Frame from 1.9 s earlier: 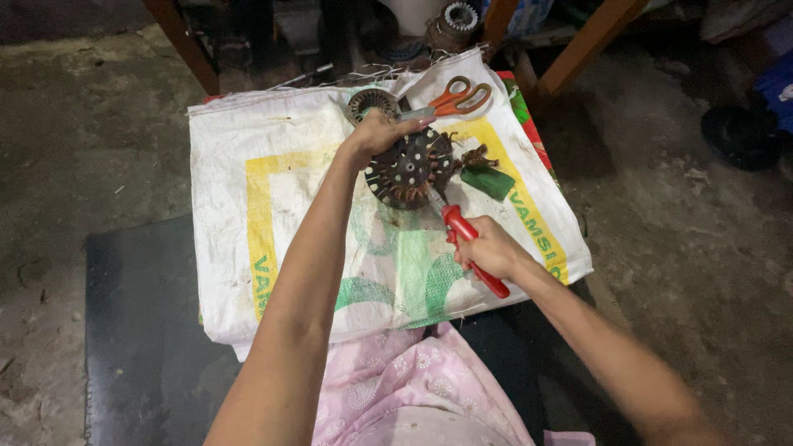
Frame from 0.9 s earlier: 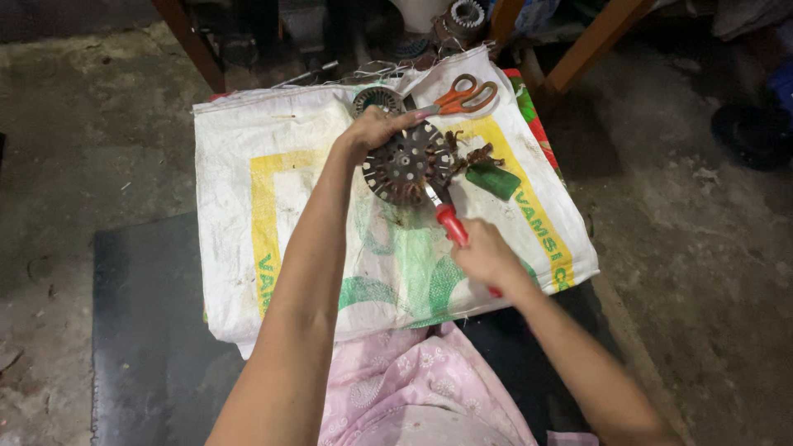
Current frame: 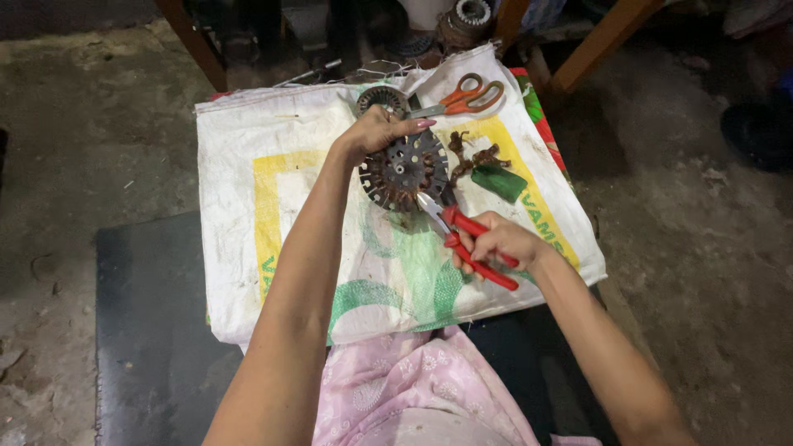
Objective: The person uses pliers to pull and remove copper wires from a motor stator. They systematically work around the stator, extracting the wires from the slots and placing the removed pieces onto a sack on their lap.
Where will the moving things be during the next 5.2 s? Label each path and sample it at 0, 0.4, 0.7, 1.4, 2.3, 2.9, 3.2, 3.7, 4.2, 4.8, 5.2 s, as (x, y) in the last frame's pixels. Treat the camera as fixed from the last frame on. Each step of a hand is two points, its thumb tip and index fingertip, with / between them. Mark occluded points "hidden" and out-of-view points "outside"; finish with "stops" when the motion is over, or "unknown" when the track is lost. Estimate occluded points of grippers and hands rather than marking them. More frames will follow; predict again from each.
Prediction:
dark round motor stator with copper windings: (403, 168) (404, 165) (406, 163) (415, 155) (411, 165) (410, 163) (407, 164) (405, 164) (410, 161) stops
red-handled pliers: (463, 237) (478, 217) (489, 208) (498, 188) (475, 215) (482, 230) (465, 241) (451, 246) (476, 210) (496, 183) (498, 173)
left hand: (426, 127)/(403, 144) (414, 121)/(411, 137) (417, 115)/(413, 136) (420, 107)/(412, 131) (422, 119)/(418, 130) (412, 114)/(411, 134) (410, 116)/(408, 138) (409, 115)/(409, 137) (415, 112)/(412, 132) stops
right hand: (475, 255)/(474, 252) (492, 245)/(497, 220) (497, 233)/(496, 201) (497, 200)/(506, 174) (490, 234)/(492, 210) (494, 258)/(474, 247) (489, 257)/(458, 250) (468, 264)/(441, 254) (497, 233)/(494, 219) (512, 204)/(512, 181) (513, 199)/(514, 176)

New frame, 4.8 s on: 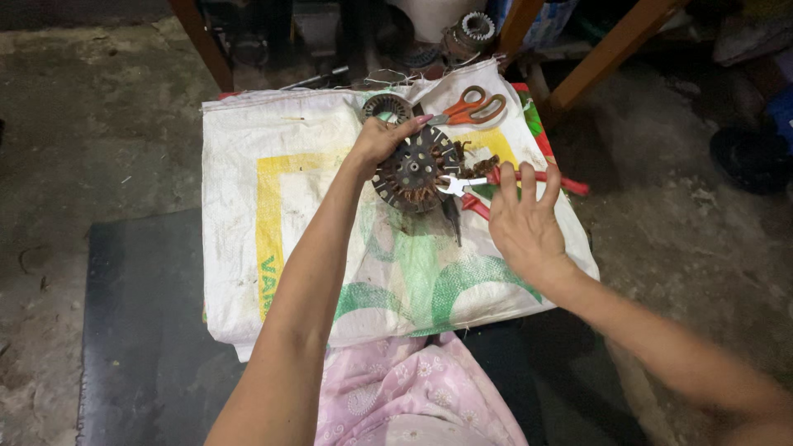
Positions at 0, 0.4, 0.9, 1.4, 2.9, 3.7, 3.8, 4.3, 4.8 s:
dark round motor stator with copper windings: (415, 167) (417, 168) (421, 171) (431, 177) (419, 183) stops
red-handled pliers: (498, 195) (501, 185) (490, 166) (488, 177) (468, 176) (476, 230) (474, 233) (477, 221) (455, 188)
left hand: (419, 121)/(416, 140) (423, 122)/(418, 143) (442, 126)/(417, 144) (458, 142)/(431, 146) (453, 155)/(425, 151) (457, 153)/(412, 158) (456, 151)/(411, 158) (454, 152)/(419, 158) (455, 150)/(421, 156)
right hand: (513, 216)/(514, 193) (515, 210)/(516, 188) (501, 196)/(500, 163) (485, 188)/(491, 160) (467, 189)/(474, 179) (469, 236)/(477, 225) (468, 237)/(475, 226) (475, 224)/(478, 215) (450, 206)/(462, 191)

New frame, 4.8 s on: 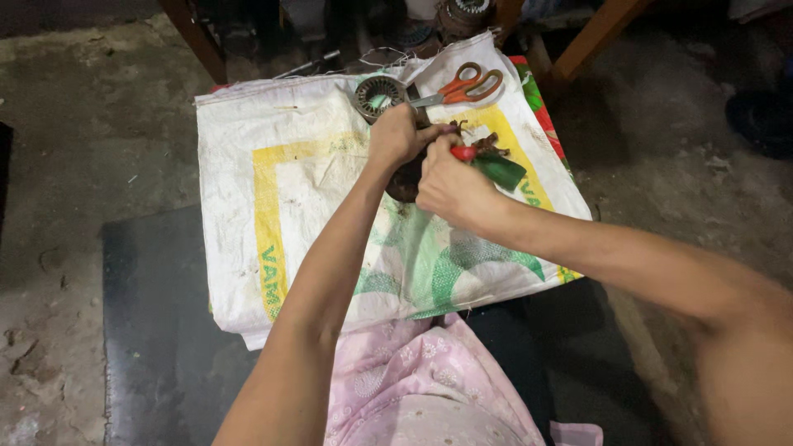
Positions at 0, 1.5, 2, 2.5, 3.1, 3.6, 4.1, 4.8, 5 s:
dark round motor stator with copper windings: (415, 165) (409, 166) (412, 166) (412, 163) (411, 164) (410, 152) (403, 157) stops
red-handled pliers: (449, 167) (465, 227) (467, 224) (470, 220) (477, 220) (472, 212) (472, 210) (482, 216) (475, 221)
left hand: (449, 129)/(415, 137) (427, 130)/(402, 148) (433, 132)/(396, 153) (435, 128)/(399, 143) (434, 111)/(411, 116) (426, 102)/(408, 123) (425, 110)/(418, 119) (417, 103)/(412, 120) (420, 105)/(410, 125)
right hand: (444, 186)/(456, 170) (467, 245)/(456, 243) (471, 240)/(462, 237) (468, 233)/(463, 233) (476, 236)/(473, 235) (473, 229)/(480, 229) (473, 229)/(468, 227) (487, 237)/(476, 232) (481, 242)/(468, 235)

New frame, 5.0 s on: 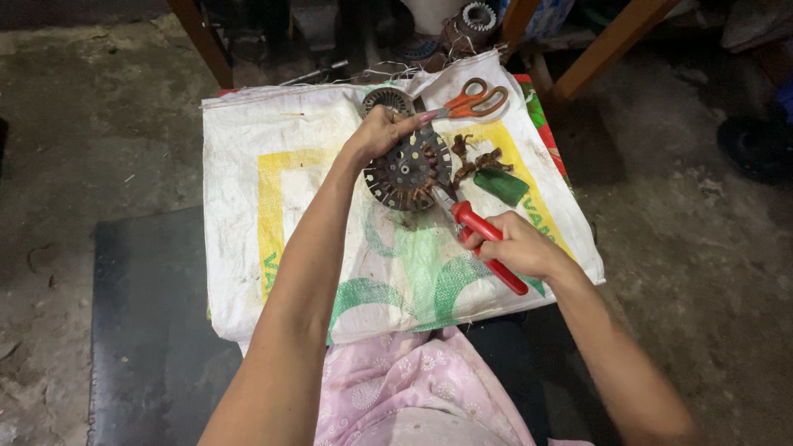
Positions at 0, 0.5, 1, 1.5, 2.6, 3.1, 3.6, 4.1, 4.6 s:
dark round motor stator with copper windings: (408, 168) (413, 172) (413, 178) (422, 178) (424, 174) (417, 174) (419, 173) stops
red-handled pliers: (477, 235) (470, 230) (472, 236) (482, 229) (497, 209) (478, 223) (490, 222) (487, 222) (482, 218)
left hand: (426, 120)/(415, 139) (431, 126)/(405, 146) (427, 134)/(405, 160) (432, 147)/(404, 156) (437, 157)/(415, 155) (428, 150)/(419, 150) (431, 149)/(423, 149) (433, 149)/(422, 150) (438, 151)/(422, 149)
right hand: (483, 257)/(470, 249) (470, 249)/(487, 251) (474, 251)/(479, 250) (492, 246)/(489, 227) (508, 231)/(508, 228) (495, 243)/(494, 230) (506, 245)/(509, 234) (498, 240)/(498, 237) (500, 234)/(502, 230)

